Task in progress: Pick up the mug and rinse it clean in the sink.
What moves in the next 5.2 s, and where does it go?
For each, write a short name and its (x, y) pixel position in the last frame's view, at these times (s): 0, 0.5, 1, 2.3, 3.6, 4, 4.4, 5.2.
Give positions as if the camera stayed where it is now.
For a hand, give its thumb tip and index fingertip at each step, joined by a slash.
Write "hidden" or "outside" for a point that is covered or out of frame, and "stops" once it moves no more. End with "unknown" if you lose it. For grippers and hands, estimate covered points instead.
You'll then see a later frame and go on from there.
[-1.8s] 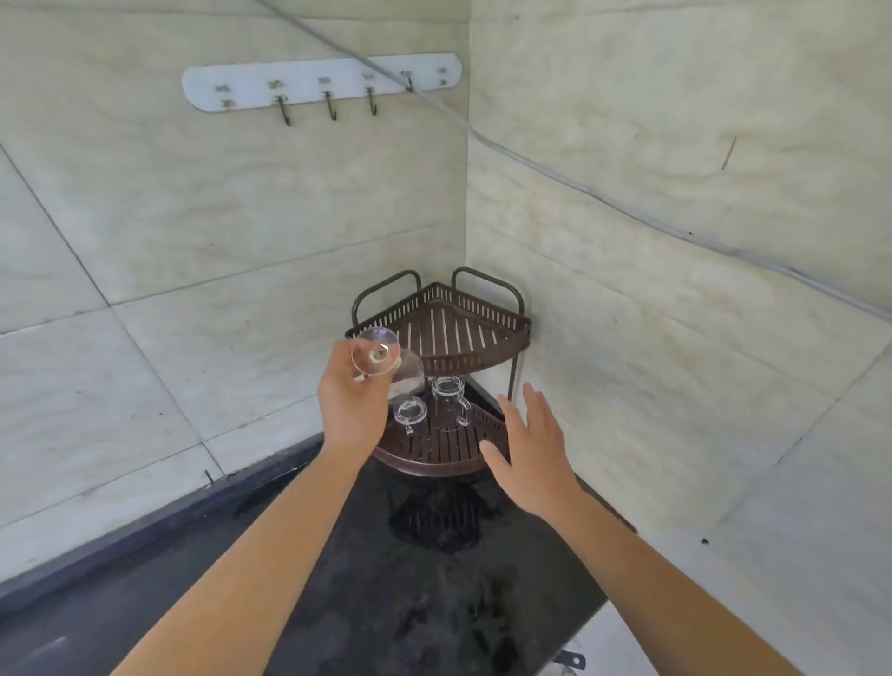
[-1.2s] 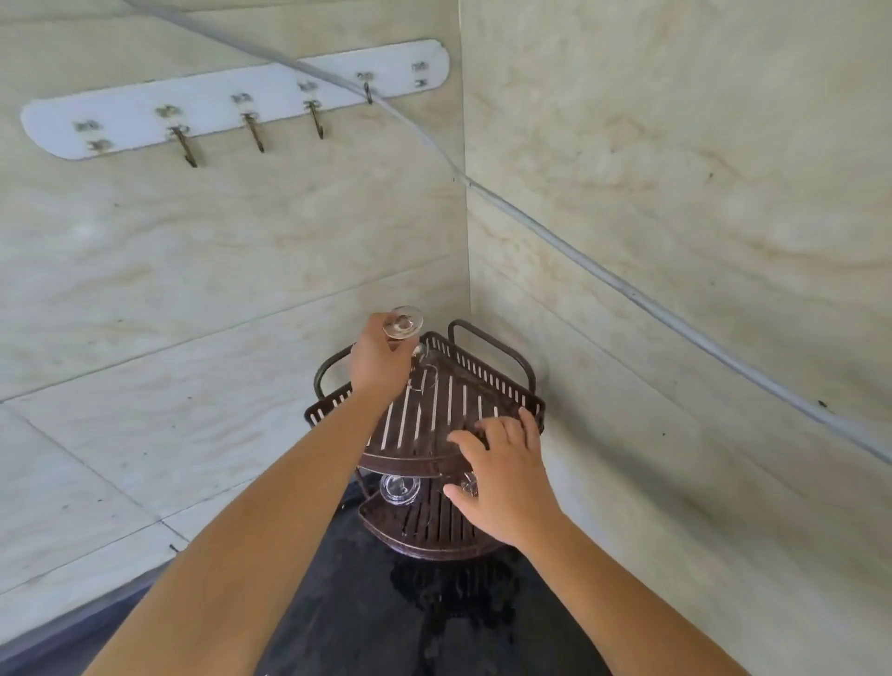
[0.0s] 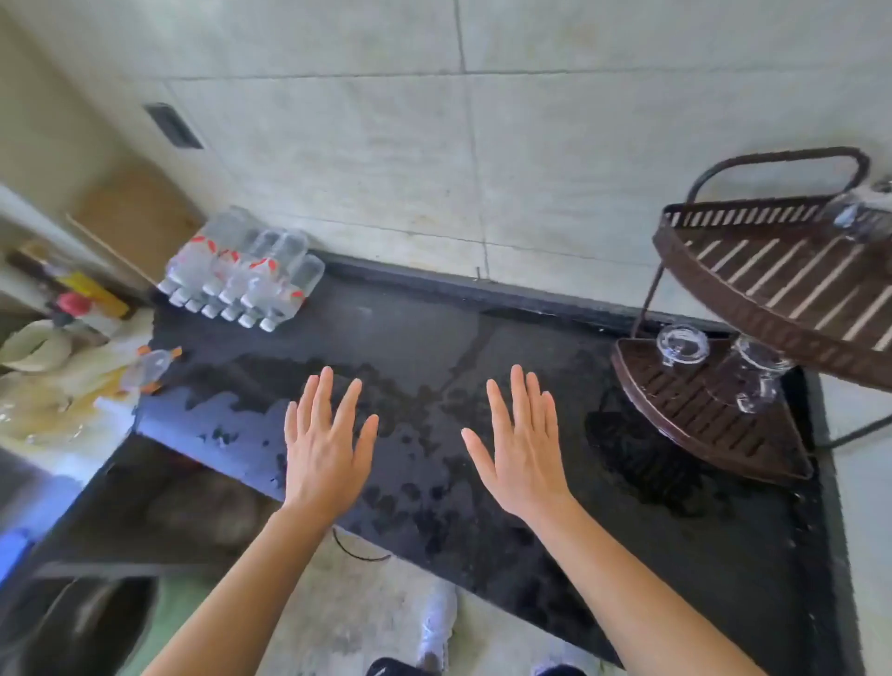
patterned glass mug: hidden (22, 424) (22, 424) outside outside outside outside outside
left hand: (372, 420)/(353, 389) outside outside outside outside outside outside outside
right hand: (470, 427)/(496, 383) (108, 497)/(135, 436) outside outside outside outside outside outside

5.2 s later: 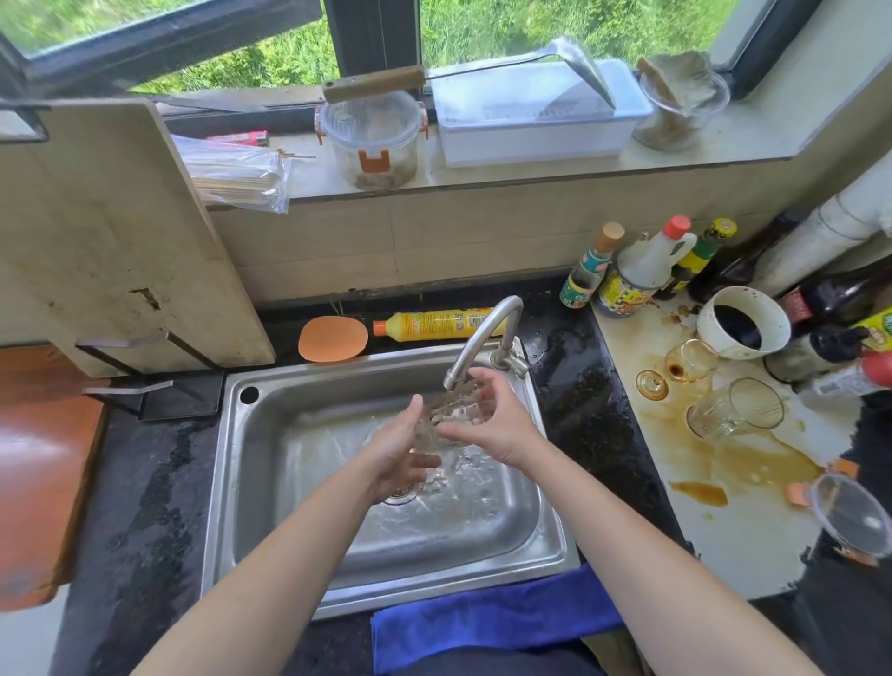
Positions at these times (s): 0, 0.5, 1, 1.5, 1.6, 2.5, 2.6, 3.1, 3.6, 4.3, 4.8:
patterned glass mug: (450, 418) (450, 419) (454, 412) (448, 422) (443, 421) (447, 420) (447, 422) (442, 415) (433, 421) (432, 422) (425, 423)
left hand: (422, 395)/(433, 409) (432, 411)/(426, 406) (431, 395)/(448, 406) (434, 404)/(423, 405) (428, 399)/(416, 405) (441, 410)/(433, 398) (430, 390)/(445, 407) (430, 388)/(431, 397) (416, 413)/(422, 415) (416, 398)/(426, 411) (407, 390)/(412, 401)
right hand: (438, 426)/(466, 375) (440, 429)/(468, 373) (447, 435)/(474, 371) (443, 446)/(455, 390) (438, 440)/(454, 385) (443, 414)/(465, 378) (441, 431)/(460, 381) (423, 422)/(452, 374) (424, 440)/(453, 378) (421, 448)/(454, 380) (423, 457)/(432, 390)

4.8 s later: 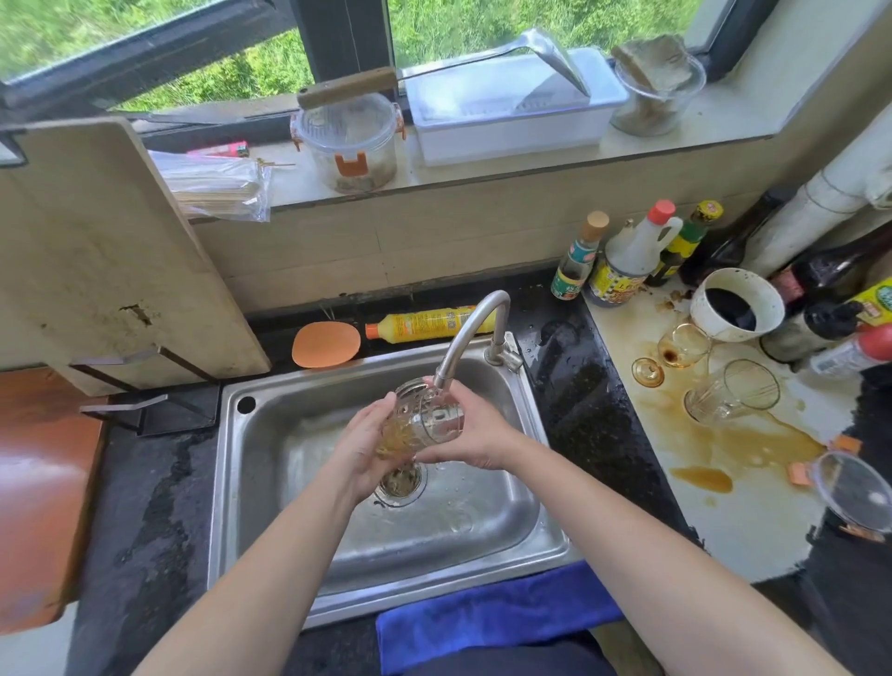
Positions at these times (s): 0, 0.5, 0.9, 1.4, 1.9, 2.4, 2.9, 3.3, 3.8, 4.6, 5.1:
patterned glass mug: (418, 422) (413, 418) (409, 418) (408, 411) (413, 409) (425, 406) (446, 398) (432, 418) (412, 416) (451, 415) (430, 407)
left hand: (398, 391)/(405, 402) (396, 396)/(409, 405) (364, 391)/(389, 401) (387, 390)/(397, 395) (398, 391)/(398, 394) (405, 407)/(418, 417) (418, 411)/(433, 418) (406, 408)/(422, 421) (382, 392)/(393, 403) (475, 422)/(445, 384) (431, 396)/(398, 385)
right hand: (417, 456)/(424, 389) (416, 452)/(423, 387) (413, 444)/(430, 387) (408, 438)/(424, 382) (405, 417)/(433, 386) (404, 432)/(431, 380) (423, 419)/(454, 369) (423, 415)/(459, 390) (410, 402)/(434, 385) (477, 403)/(472, 413) (461, 398)/(452, 403)

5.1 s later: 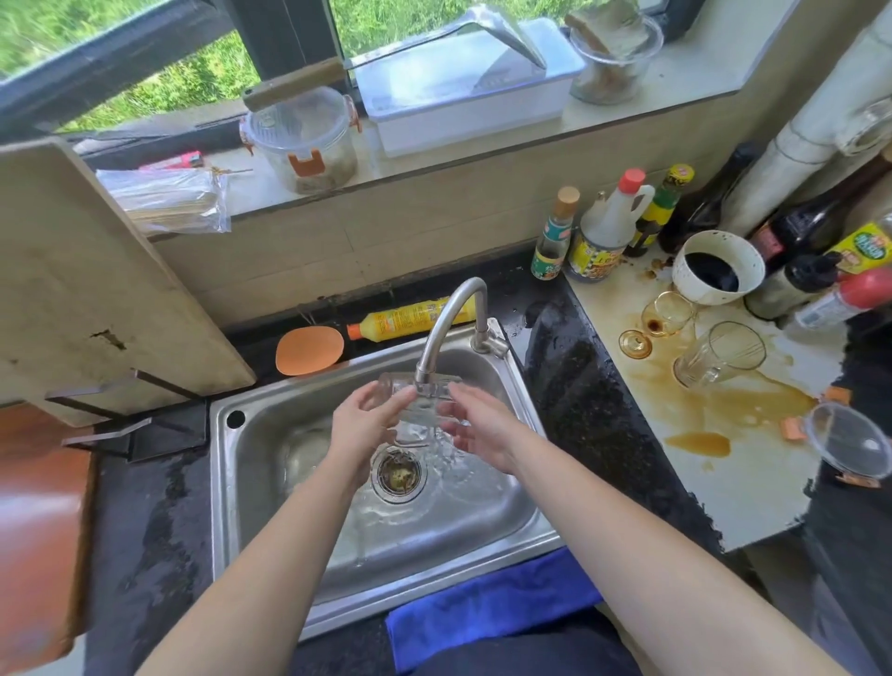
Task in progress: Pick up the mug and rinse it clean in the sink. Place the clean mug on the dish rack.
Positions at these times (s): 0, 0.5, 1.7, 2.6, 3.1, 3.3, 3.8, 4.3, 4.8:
patterned glass mug: (418, 403) (417, 407) (423, 400) (292, 442) (350, 512) (525, 646) hidden hidden hidden
left hand: (417, 391)/(385, 384) (427, 425)/(404, 388) (425, 392)/(384, 366) (334, 447)/(281, 422) (398, 522)/(342, 462) (561, 648)/(512, 584) unknown
right hand: (448, 390)/(440, 396) (442, 392)/(439, 416) (430, 425)/(436, 376) (402, 456)/(440, 412) (507, 528)/(541, 487) (660, 674)/(687, 615) unknown

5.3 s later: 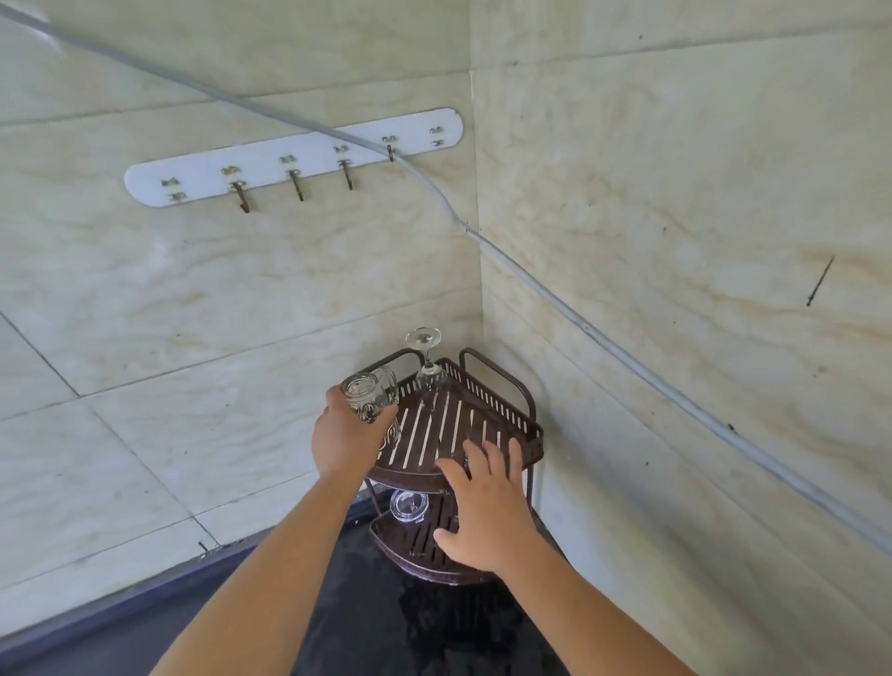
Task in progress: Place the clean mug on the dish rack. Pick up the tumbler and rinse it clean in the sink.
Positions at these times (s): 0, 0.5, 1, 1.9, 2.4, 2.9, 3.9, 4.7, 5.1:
patterned glass mug: (371, 397) (361, 420) hidden hidden hidden hidden hidden hidden hidden
left hand: (396, 404)/(344, 395) (279, 581)/(238, 548) unknown
right hand: (435, 524)/(439, 453) (398, 568)/(412, 500) outside unknown

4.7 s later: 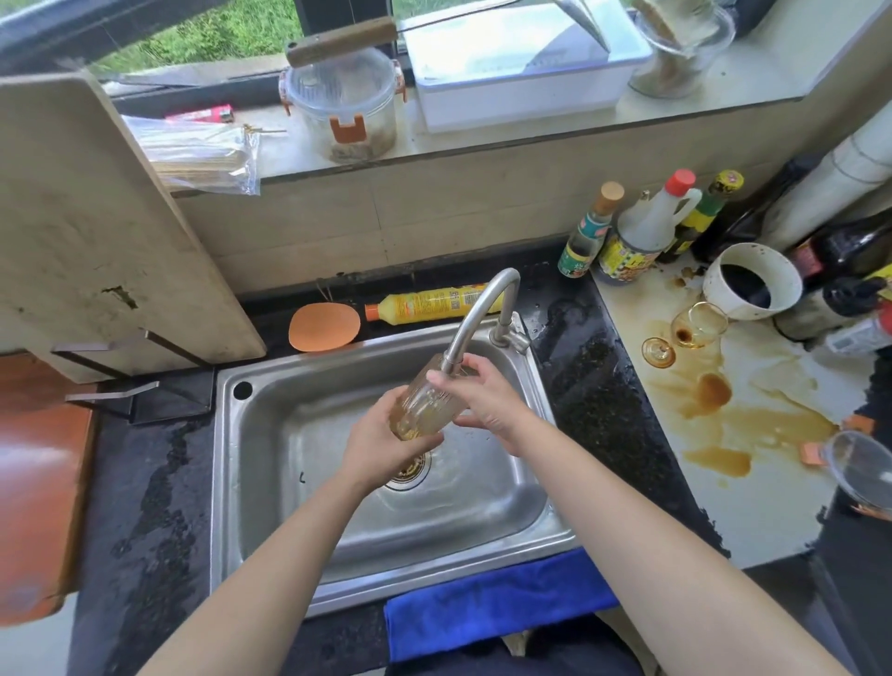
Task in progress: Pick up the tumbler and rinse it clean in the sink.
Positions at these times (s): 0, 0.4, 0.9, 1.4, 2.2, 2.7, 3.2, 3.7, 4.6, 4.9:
tall glass tumbler with handle: (429, 400) (415, 400) (411, 403) (420, 401) (444, 379) (430, 389) (427, 388) (418, 385) (424, 395) (423, 391)
left hand: (442, 438)/(420, 392) (415, 419)/(408, 400) (390, 393)/(415, 407) (393, 384)/(417, 389) (455, 396)/(423, 356) (398, 355)/(406, 374) (397, 369)/(403, 381) (383, 365)/(403, 385) (400, 366)/(405, 373) (399, 370)/(403, 380)
right hand: (427, 377)/(449, 361) (418, 389)/(444, 373) (414, 419)/(442, 375) (443, 389)/(443, 410) (471, 364)/(462, 391) (437, 400)/(443, 401) (434, 398)/(440, 398) (438, 386)/(433, 398) (442, 394)/(439, 387) (435, 385)/(433, 386)

